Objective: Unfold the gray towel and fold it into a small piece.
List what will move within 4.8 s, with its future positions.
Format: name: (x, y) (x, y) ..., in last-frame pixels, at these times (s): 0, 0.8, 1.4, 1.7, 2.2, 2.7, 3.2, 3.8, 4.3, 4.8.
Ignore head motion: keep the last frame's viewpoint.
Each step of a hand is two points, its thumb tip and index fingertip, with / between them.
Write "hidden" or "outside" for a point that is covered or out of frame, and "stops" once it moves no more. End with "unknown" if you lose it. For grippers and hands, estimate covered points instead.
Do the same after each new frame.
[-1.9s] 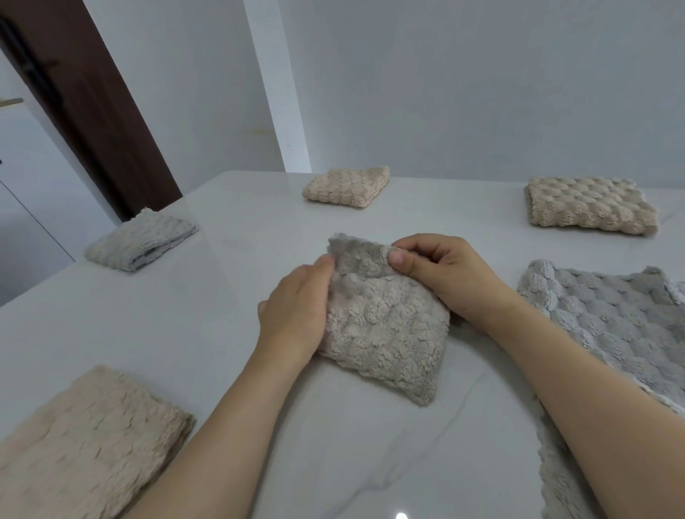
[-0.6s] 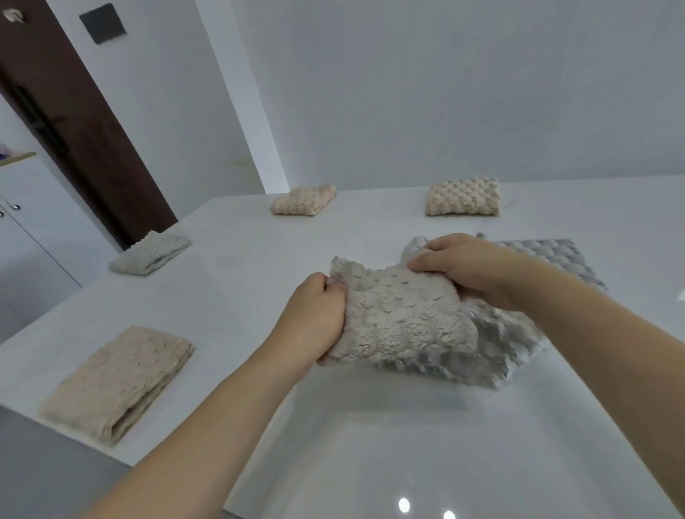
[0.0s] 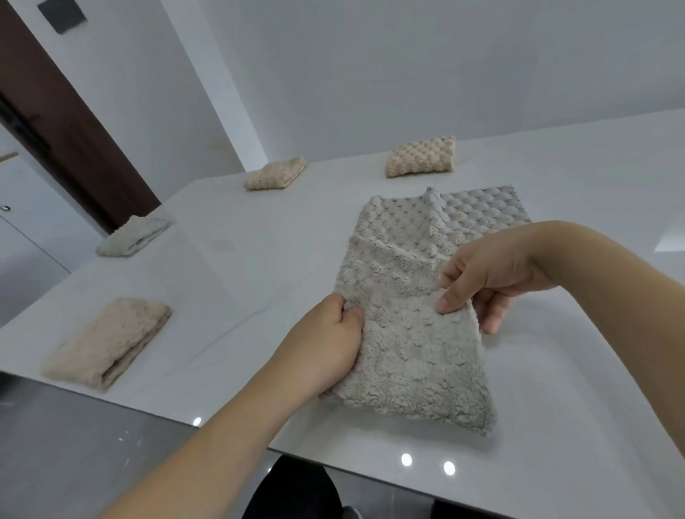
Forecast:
gray textured towel: (409, 358) (406, 394) (409, 340) stops
gray textured towel: (423, 235) (423, 235) (411, 259) (407, 258) (309, 151) (308, 225) (325, 249) (329, 251) (315, 246) (315, 242)
left hand: (356, 299)/(353, 321) (358, 321)/(337, 336) (370, 200)/(360, 213) (362, 194)/(358, 200) (229, 85)/(219, 77) (236, 159)/(234, 162) (258, 204)/(251, 199) (306, 209)/(304, 195) (291, 218)/(287, 203) (275, 226)/(270, 213)
right hand: (447, 317)/(449, 317) (442, 336)/(469, 337) (455, 192)/(497, 185) (449, 179)/(463, 184) (354, 56)/(350, 67) (324, 141)/(330, 149) (353, 177)/(359, 168) (326, 202)/(330, 189) (320, 203)/(327, 185) (343, 210)/(355, 190)

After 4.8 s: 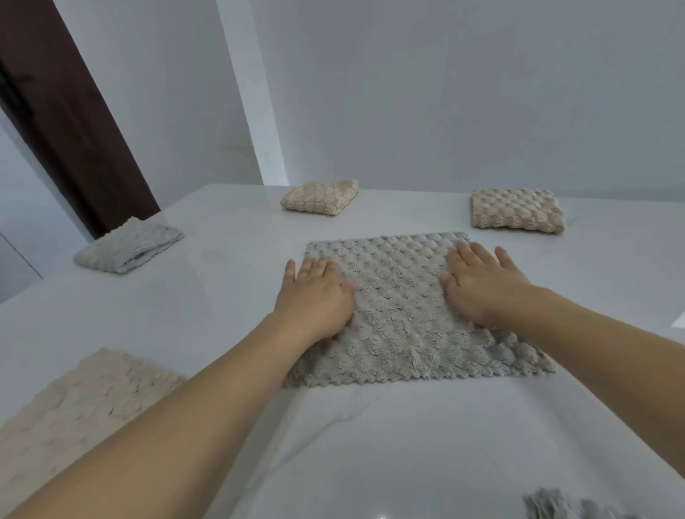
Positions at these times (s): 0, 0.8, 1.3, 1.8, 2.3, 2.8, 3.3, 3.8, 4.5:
gray textured towel: (401, 305) (400, 300) (430, 354) (428, 330) (419, 311) (429, 308) (424, 307) (424, 305) (420, 303)
left hand: (347, 273)/(334, 251) (344, 361)/(349, 356) (325, 374)/(337, 384) (350, 288)/(338, 307) (347, 273)/(344, 280) (348, 277)/(341, 278) (343, 269)/(339, 278) (323, 268)/(324, 280) (317, 267)/(327, 278)
right hand: (443, 267)/(451, 241) (433, 376)/(424, 341) (516, 379)/(533, 374) (472, 299)/(494, 306) (470, 266)/(477, 275) (477, 261)/(491, 267) (468, 252)/(479, 256) (470, 256)/(497, 262) (477, 253)/(477, 256)

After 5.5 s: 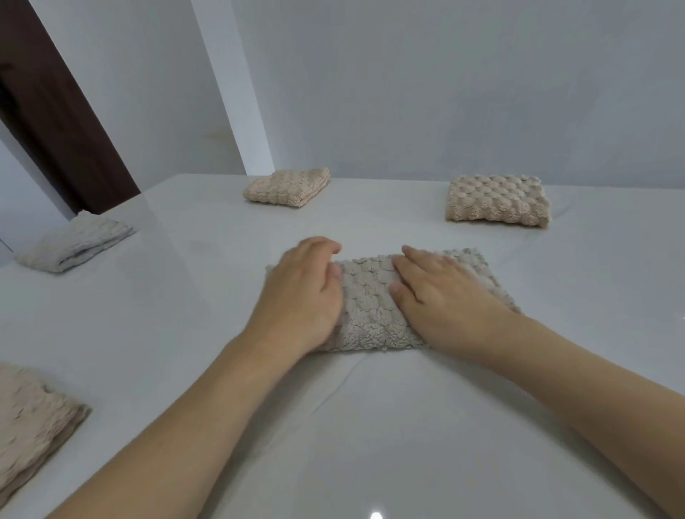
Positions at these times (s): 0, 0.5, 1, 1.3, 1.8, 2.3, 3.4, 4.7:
gray textured towel: (377, 302) (383, 303) (379, 302) (383, 303) (383, 302) (382, 303) (378, 303) (398, 297)
left hand: (332, 260)/(338, 243) (361, 288)/(352, 256) (292, 278)/(276, 258) (369, 296)/(360, 261) (345, 291)/(335, 259) (365, 281)/(351, 252) (304, 280)/(301, 259) (336, 322)/(364, 296)
right hand: (395, 277)/(394, 251) (397, 283)/(397, 251) (453, 266)/(463, 240) (393, 294)/(390, 259) (413, 284)/(413, 252) (395, 290)/(393, 254) (440, 263)/(457, 222) (414, 279)/(412, 254)

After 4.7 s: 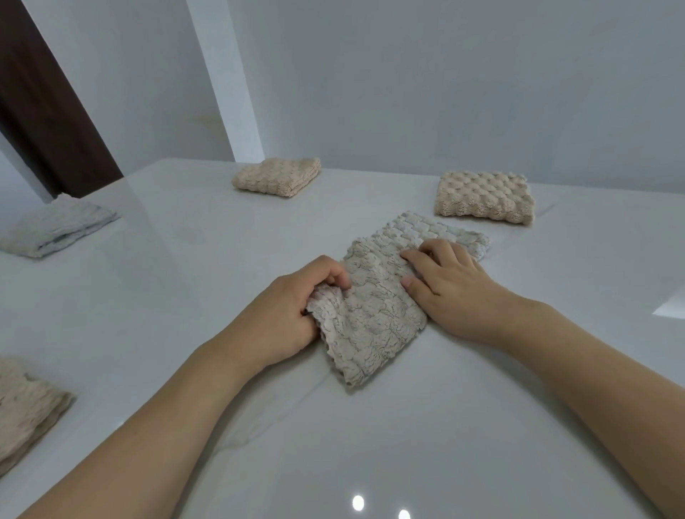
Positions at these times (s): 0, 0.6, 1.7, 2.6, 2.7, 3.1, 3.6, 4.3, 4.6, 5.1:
gray textured towel: (385, 291) (369, 323) (383, 291) (416, 275) (416, 274) (416, 274) (420, 268) (422, 252) (422, 255) (420, 258)
left hand: (324, 314)/(352, 290) (342, 343)/(337, 337) (364, 245)/(354, 247) (385, 239)/(382, 237) (380, 239)/(382, 237) (381, 256)/(385, 246) (392, 248)/(384, 237) (446, 287)/(426, 277) (427, 287)/(426, 276) (419, 301)/(420, 289)
right hand: (402, 273)/(400, 249) (390, 298)/(388, 286) (420, 253)/(410, 237) (439, 228)/(457, 252) (442, 228)/(459, 256) (443, 228)/(461, 257) (445, 224)/(467, 257) (445, 228)/(464, 236) stops

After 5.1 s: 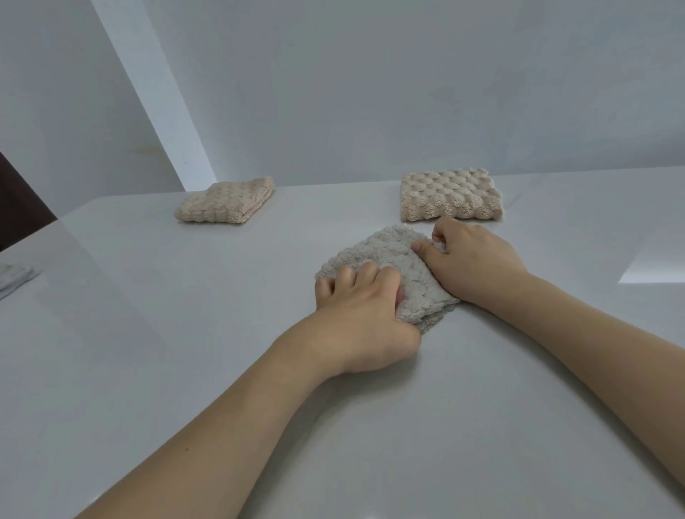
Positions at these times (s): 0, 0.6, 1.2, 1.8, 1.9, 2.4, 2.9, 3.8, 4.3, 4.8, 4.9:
gray textured towel: (392, 274) (396, 283) (401, 281) (390, 280) (383, 284) (373, 265) (378, 268) (378, 270) (425, 252) (514, 266) (540, 276)
left hand: (398, 328)/(398, 311) (420, 317)/(402, 307) (427, 277)/(388, 246) (365, 216)/(357, 226) (355, 217)/(361, 250) (332, 228)/(331, 242) (324, 222)/(326, 240) (327, 225)/(327, 243) (365, 209)/(363, 228) (445, 225)/(438, 244) (469, 235)/(461, 253)
right hand: (416, 235)/(436, 243) (414, 235)/(436, 241) (417, 233)/(437, 241) (402, 219)/(421, 230) (392, 221)/(413, 233) (394, 218)/(384, 220) (410, 208)/(405, 225) (408, 210)/(404, 222) (460, 180)/(458, 224) (546, 206)/(559, 241) (567, 217)/(581, 250)

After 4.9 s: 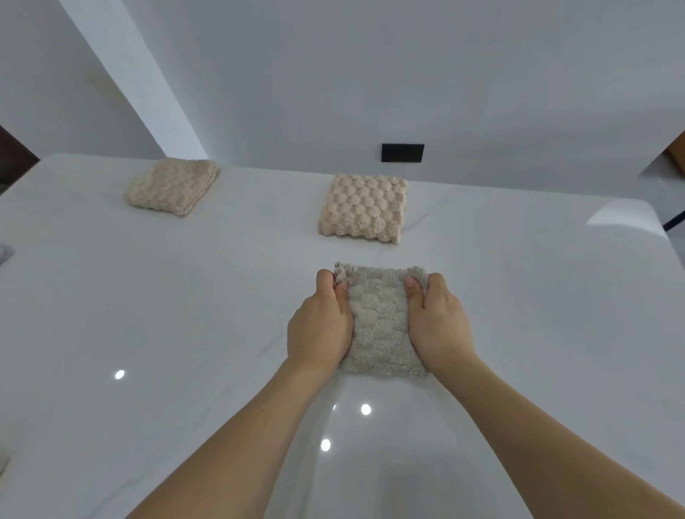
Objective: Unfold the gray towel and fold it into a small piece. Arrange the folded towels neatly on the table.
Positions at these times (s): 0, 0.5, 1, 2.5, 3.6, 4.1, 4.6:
gray textured towel: (381, 319) (537, 377) (642, 412) outside (683, 387) outside (671, 377)
left hand: (340, 280)/(336, 290) (490, 330)/(476, 340) (592, 366)/(572, 375) (628, 360)/(593, 356) outside/(629, 424) outside/(638, 445) outside/(608, 402)
right hand: (412, 276)/(420, 298) (576, 328)/(578, 349) (675, 359)/(680, 378) (679, 307)/(627, 291) outside/(614, 314) (671, 306)/(617, 295) (658, 342)/(596, 313)

